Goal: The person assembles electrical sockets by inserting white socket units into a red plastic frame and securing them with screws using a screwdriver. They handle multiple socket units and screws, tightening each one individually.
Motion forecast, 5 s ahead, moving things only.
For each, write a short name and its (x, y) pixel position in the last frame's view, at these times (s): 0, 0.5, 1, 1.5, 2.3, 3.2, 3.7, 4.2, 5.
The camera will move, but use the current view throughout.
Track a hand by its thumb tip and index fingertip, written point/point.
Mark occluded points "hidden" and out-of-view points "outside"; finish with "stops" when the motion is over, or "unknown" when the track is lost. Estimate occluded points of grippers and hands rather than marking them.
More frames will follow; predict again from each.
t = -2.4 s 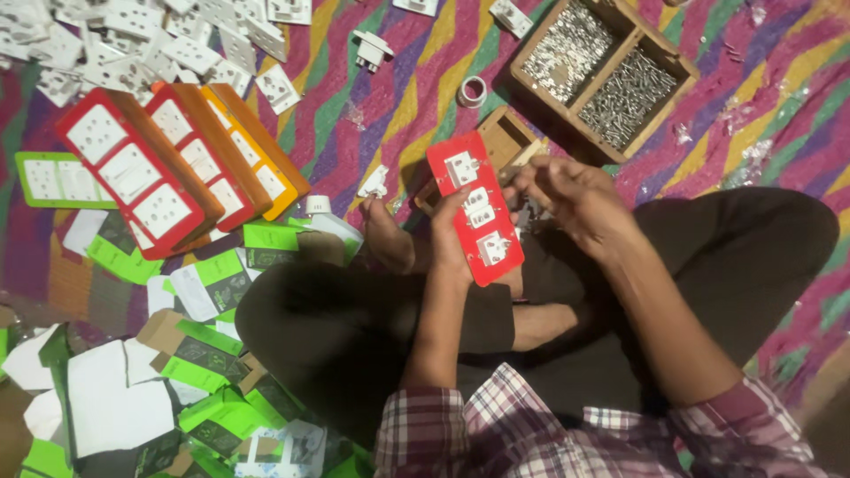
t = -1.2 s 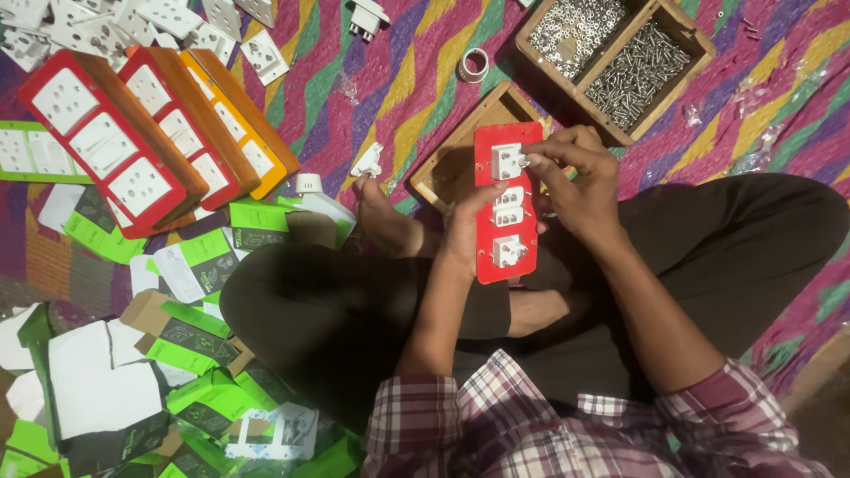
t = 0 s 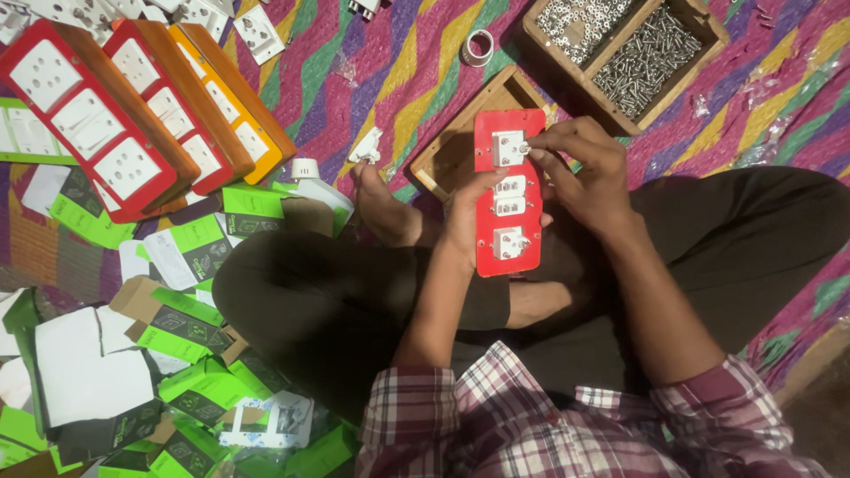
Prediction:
right hand: (534, 153)/(535, 140) (541, 160)/(545, 148) (540, 152)/(542, 140) (543, 157)/(543, 143) (543, 160)/(547, 144) (542, 154)/(542, 142) (540, 159)/(546, 149) (538, 152)/(542, 141) (549, 171)/(547, 158)

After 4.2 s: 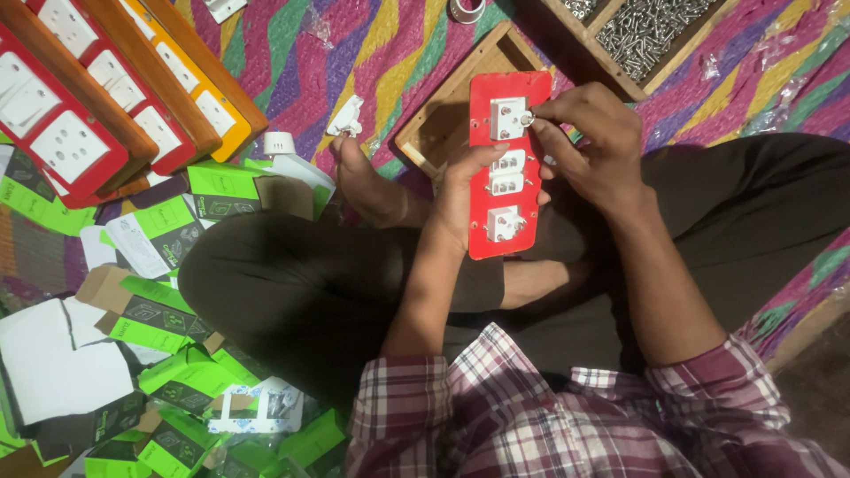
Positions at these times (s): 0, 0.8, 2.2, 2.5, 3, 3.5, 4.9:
red plastic frame with white sockets: (507, 166) (501, 165) (470, 129) (468, 136) (470, 136) (468, 134) (463, 134)
small metal screw: hidden hidden hidden hidden (554, 70) (521, 105) (501, 126)
left hand: (496, 143)/(528, 138) (489, 140)/(527, 144) (506, 140)/(461, 71) (511, 141)/(471, 84) (499, 134)/(469, 95) stops
right hand: (535, 121)/(540, 108) (548, 143)/(546, 128) (631, 48)/(627, 28) (629, 44)/(632, 38) (570, 79)/(571, 70) (529, 111)/(526, 105) (518, 149)/(486, 134)

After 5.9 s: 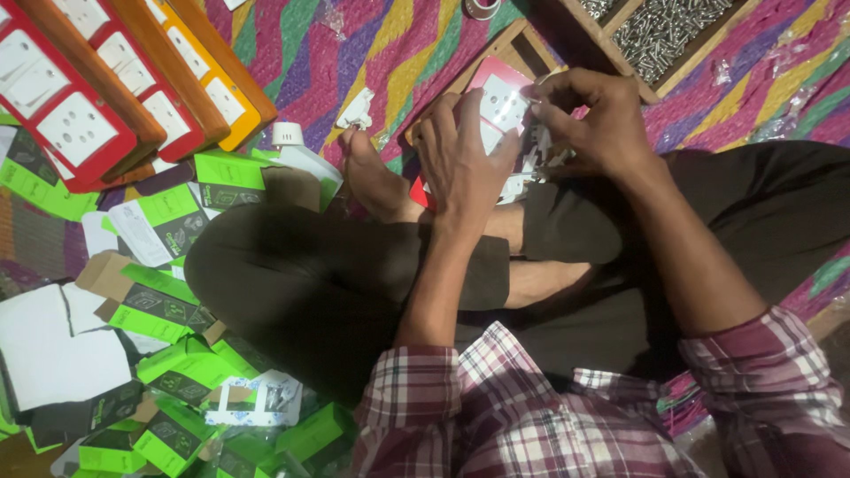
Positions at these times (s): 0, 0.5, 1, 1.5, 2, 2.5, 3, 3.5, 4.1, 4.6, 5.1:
red plastic frame with white sockets: (474, 133) (475, 134) (476, 134) (476, 134) (484, 126) (506, 156) (502, 155) (511, 156) stops
left hand: (509, 130)/(476, 89) (509, 134)/(476, 90) (512, 133)/(477, 90) (513, 133)/(476, 85) (512, 153)/(520, 107) (512, 145)/(499, 107) (504, 133)/(488, 100) (512, 133)/(507, 99) (512, 130)/(508, 102) (518, 132)/(514, 104) (521, 135)/(517, 105)
right hand: (539, 107)/(535, 94) (529, 116)/(528, 102) (529, 125)/(527, 117) (537, 131)/(521, 116) outside outside (535, 113)/(534, 104) (531, 111)/(532, 97) (524, 113)/(522, 95) (532, 114)/(530, 97) (535, 107)/(537, 94)

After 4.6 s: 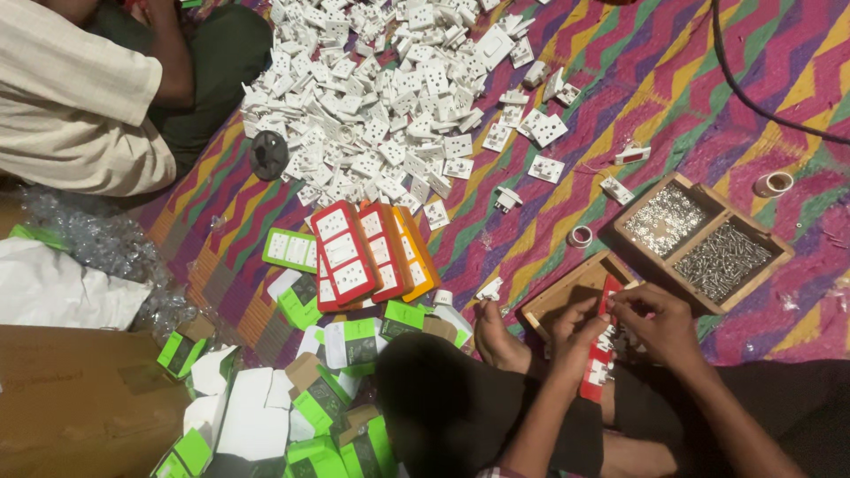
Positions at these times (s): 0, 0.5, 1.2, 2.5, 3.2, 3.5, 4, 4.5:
red plastic frame with white sockets: (600, 339) (601, 339) (607, 344) (603, 335) (589, 313) stops
right hand: (616, 308)/(615, 297) (618, 303)/(619, 295) (623, 300)/(625, 297) (619, 301)/(618, 288) (623, 305)/(621, 293) (622, 305)/(620, 293) (625, 306)/(621, 297) (640, 302)/(626, 291)

